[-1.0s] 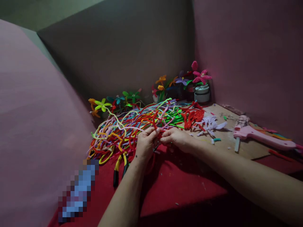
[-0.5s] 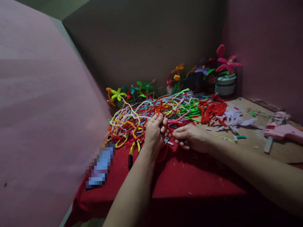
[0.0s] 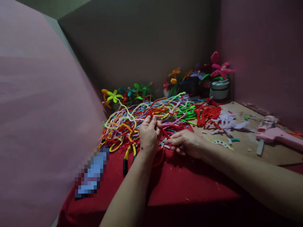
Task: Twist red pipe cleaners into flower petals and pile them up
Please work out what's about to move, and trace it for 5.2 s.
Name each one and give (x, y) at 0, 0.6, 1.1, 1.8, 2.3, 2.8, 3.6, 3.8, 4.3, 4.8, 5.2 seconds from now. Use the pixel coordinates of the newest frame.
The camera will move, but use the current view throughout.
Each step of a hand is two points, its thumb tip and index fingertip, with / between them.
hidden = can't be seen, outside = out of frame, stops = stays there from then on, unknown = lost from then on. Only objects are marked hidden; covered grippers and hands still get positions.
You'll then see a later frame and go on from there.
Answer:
red pipe cleaner: (163, 132) (159, 133) (167, 128) (166, 127) (169, 128) (172, 127) (178, 124) (179, 123) (179, 122) (179, 121) (175, 124)
left hand: (158, 116)/(158, 117) (148, 112)/(152, 115) (171, 122)/(170, 125) (169, 120)/(169, 125) (173, 125)/(173, 126) (173, 123)/(174, 127) (179, 132)/(179, 134) (180, 132)/(181, 132) (182, 132)/(180, 135) (183, 132)/(180, 135) (174, 125)/(170, 122)
right hand: (167, 142)/(166, 144) (166, 143)/(166, 146) (172, 133)/(170, 139) (169, 138)/(173, 140) (172, 133)/(172, 136) (173, 132)/(175, 135) (177, 122)/(180, 124) (178, 122)/(183, 123) (178, 121)/(182, 124) (177, 123)/(178, 125) (175, 129)/(178, 132)

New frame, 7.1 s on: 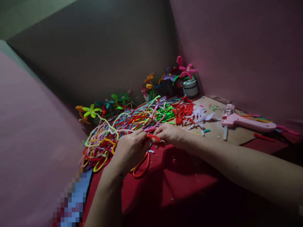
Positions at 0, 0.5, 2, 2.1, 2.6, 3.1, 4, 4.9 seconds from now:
red pipe cleaner: (151, 136) (145, 136) (148, 128) (150, 128) (154, 128) (147, 131) (147, 134) (150, 141)
left hand: (149, 141)/(149, 145) (150, 134)/(145, 140) (150, 135)/(150, 135) (151, 135)/(152, 134) (151, 137)/(157, 133) (147, 134)/(147, 135) (148, 137)/(147, 141) (150, 136)/(148, 139)
right hand: (154, 142)/(155, 145) (154, 135)/(153, 140) (153, 136)/(155, 140) (152, 136)/(154, 139) (155, 135)/(157, 138) (151, 136)/(154, 141) (150, 137)/(149, 137) (152, 142)/(153, 147)

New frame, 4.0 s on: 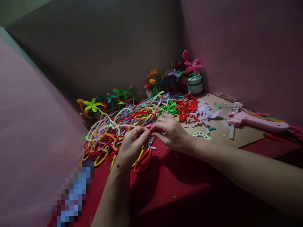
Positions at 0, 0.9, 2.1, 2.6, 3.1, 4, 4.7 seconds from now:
red pipe cleaner: (150, 129) (152, 137) (154, 134) (157, 142) (161, 126) stops
left hand: (151, 132)/(149, 137) (152, 132)/(151, 135) (153, 130)/(154, 133) (158, 131)/(155, 136) (166, 134)/(162, 140) (163, 132)/(162, 139) (167, 135)/(167, 143)
right hand: (153, 133)/(152, 133) (154, 138)/(156, 143) (155, 140)/(158, 145) (155, 142)/(154, 146) (158, 125)/(159, 125) (159, 124)/(162, 124) (159, 121)/(162, 122)

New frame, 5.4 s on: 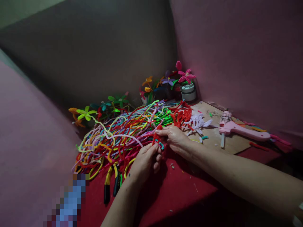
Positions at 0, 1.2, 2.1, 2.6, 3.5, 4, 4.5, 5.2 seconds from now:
red pipe cleaner: (158, 136) (150, 137) (151, 142) (152, 142) (151, 142) (152, 144) stops
left hand: (159, 144)/(161, 153) (146, 146)/(146, 138) (150, 150)/(152, 154) (152, 150)/(153, 156) (146, 148)/(145, 150) (156, 151)/(152, 158) (157, 152)/(152, 150) (152, 148)/(153, 148)
right hand: (155, 132)/(160, 134) (154, 142)/(158, 145) (156, 145)/(158, 149) (157, 146)/(158, 149) (153, 143)/(156, 147) (153, 148)/(157, 151) (153, 145)/(156, 146) (152, 143)/(157, 146)

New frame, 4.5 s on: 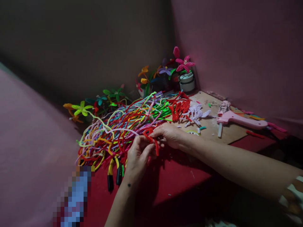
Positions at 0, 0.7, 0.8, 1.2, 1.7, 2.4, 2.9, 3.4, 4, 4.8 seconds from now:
red pipe cleaner: (150, 136) (151, 136) (152, 137) (155, 140) (148, 136) (139, 134) (144, 133) (143, 136) (146, 134) (152, 139)
left hand: (155, 144)/(150, 142) (150, 141)/(151, 141) (151, 140)/(152, 143) (153, 143)/(153, 143) (145, 142)/(144, 141) (140, 141)/(139, 141) (148, 143)/(147, 143) (147, 143)/(145, 140) (149, 142)/(148, 139) (149, 147)/(148, 148)
right hand: (151, 137)/(154, 139) (150, 136)/(155, 138) (149, 135)/(156, 139) (149, 132)/(151, 136) (148, 146)/(147, 147) (145, 142)/(144, 142) (148, 134)/(146, 134) (149, 141)/(146, 145) (147, 138)/(149, 138) (148, 131)/(151, 135)

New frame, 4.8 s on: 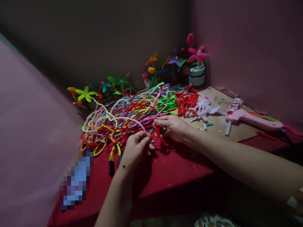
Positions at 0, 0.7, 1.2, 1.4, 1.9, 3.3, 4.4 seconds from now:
red pipe cleaner: (157, 130) (158, 132) (156, 132) (157, 131) (157, 132) (150, 126) (149, 130)
left hand: (153, 137)/(151, 139) (161, 135)/(159, 140) (158, 137)/(155, 139) (159, 137)/(155, 141) (159, 139)/(155, 142) (153, 135)/(153, 133) (153, 132)/(153, 131)
right hand: (153, 122)/(156, 125) (153, 125)/(156, 128) (153, 126)/(158, 128) (154, 125)/(159, 127) (156, 126)/(159, 124) (155, 131)/(158, 134) (154, 136)/(156, 138)

